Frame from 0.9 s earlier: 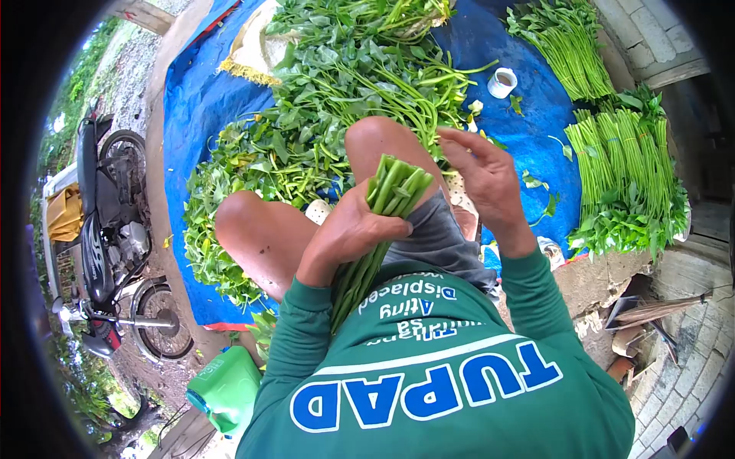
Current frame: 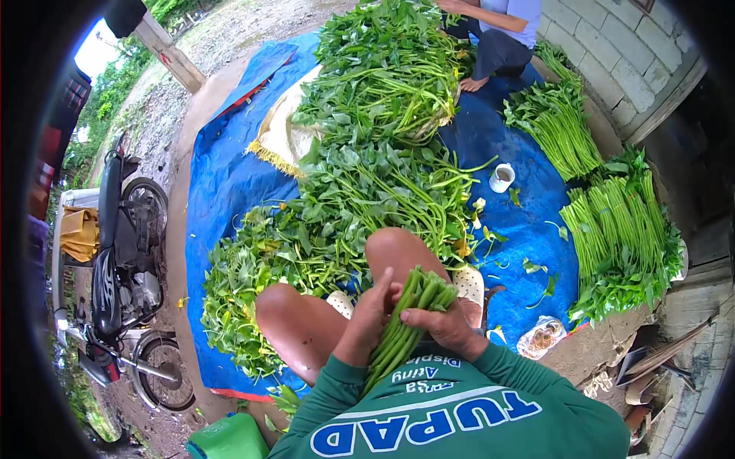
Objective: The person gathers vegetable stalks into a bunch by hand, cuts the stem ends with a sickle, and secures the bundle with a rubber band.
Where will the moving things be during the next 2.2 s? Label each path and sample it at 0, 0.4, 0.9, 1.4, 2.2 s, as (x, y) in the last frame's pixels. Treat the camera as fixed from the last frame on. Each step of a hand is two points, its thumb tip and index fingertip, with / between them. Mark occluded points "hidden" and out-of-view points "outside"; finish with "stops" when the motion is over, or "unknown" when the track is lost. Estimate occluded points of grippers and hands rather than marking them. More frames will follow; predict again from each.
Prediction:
bunch of green vegetable stalks: (408, 319) (416, 319) (427, 322) (425, 319) (418, 347)
left hand: (386, 272)/(408, 292) (403, 286)/(394, 298) (419, 277)/(407, 302) (419, 335)/(403, 335) (387, 304)/(395, 303)
right hand: (405, 316)/(397, 292) (414, 322)/(414, 295) (488, 300)/(464, 289) (429, 374)/(409, 357) (438, 298)/(413, 316)

